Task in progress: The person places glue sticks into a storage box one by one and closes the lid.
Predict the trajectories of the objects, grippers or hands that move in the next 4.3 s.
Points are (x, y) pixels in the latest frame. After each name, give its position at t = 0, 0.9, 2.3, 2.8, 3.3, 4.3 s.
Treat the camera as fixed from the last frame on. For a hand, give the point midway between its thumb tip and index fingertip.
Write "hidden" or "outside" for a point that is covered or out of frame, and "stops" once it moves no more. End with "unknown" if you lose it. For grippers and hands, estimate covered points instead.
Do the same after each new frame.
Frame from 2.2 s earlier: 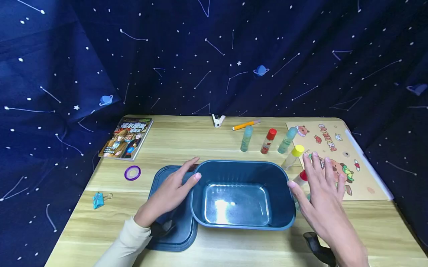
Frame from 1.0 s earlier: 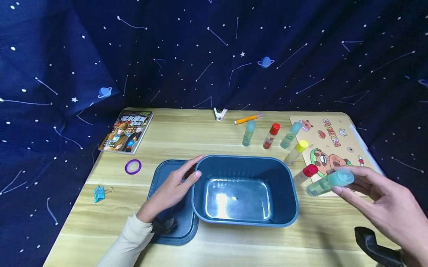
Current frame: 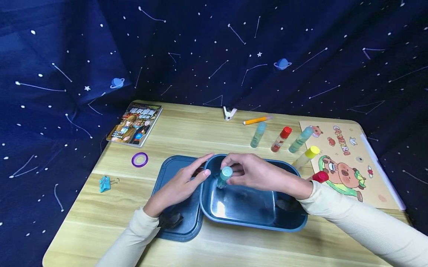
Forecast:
pink-capped glue stick: (317, 179) (317, 179) (317, 179) (315, 178) (325, 173) (240, 182)
right hand: (227, 179) (222, 178) (346, 190) (319, 175) (334, 167) (240, 186)

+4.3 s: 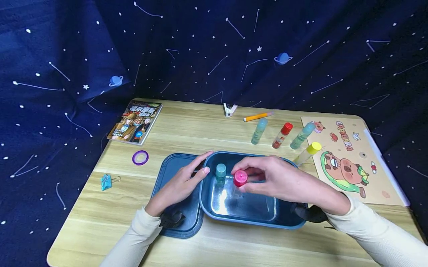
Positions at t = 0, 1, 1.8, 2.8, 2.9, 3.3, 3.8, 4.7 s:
pink-capped glue stick: (239, 180) (218, 197) stops
yellow-capped glue stick: (308, 154) (308, 154) (308, 154) (308, 154) (308, 154) (306, 154) (321, 146) (251, 170)
right hand: (240, 184) (218, 199) (226, 196) (326, 164) (324, 157) (316, 149) (331, 141) (257, 168)

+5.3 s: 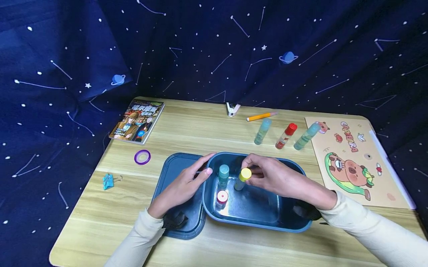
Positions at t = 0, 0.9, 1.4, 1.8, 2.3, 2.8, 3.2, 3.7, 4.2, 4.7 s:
teal glue stick: (307, 136) (307, 136) (307, 136) (307, 136) (307, 136) (308, 136) (335, 131) (301, 184) (251, 200) (244, 201)
right hand: (247, 179) (246, 176) (308, 146) (326, 144) (319, 136) (316, 130) (340, 127) (305, 183) (254, 201) (245, 204)

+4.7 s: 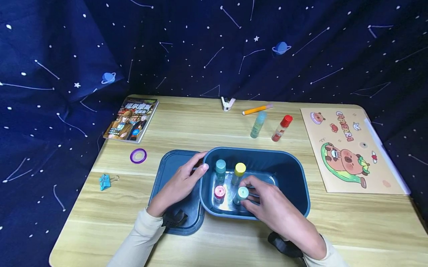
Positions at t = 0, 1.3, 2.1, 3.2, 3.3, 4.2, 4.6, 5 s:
red-capped glue stick: (282, 128) (282, 128) (282, 128) (324, 129) (321, 135) (268, 177) (265, 179) (265, 179)
right hand: (242, 198) (292, 170) (290, 125) (330, 127) (329, 133) (271, 179) (268, 181) (267, 182)

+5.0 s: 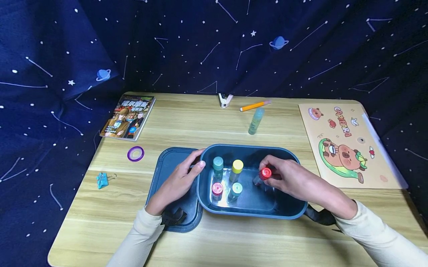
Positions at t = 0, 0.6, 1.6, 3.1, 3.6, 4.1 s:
teal glue stick: (256, 121) (256, 121) (256, 121) (303, 185) (264, 193) (260, 192)
right hand: (265, 179) (264, 176) (289, 121) (314, 178) (269, 195) (263, 193)

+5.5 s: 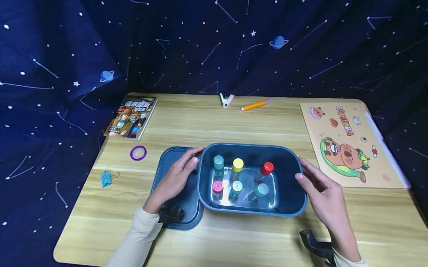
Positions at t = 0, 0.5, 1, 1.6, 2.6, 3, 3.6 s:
dark blue storage box lid: (179, 189) (179, 189) (176, 189) (176, 187) (242, 167) (242, 171) (252, 178)
left hand: (202, 155) (155, 172) (155, 181) (158, 174) (241, 198) (215, 157) (207, 153)
right hand: (301, 167) (301, 167) (301, 168) (301, 167) (308, 159) (299, 161) (301, 163)

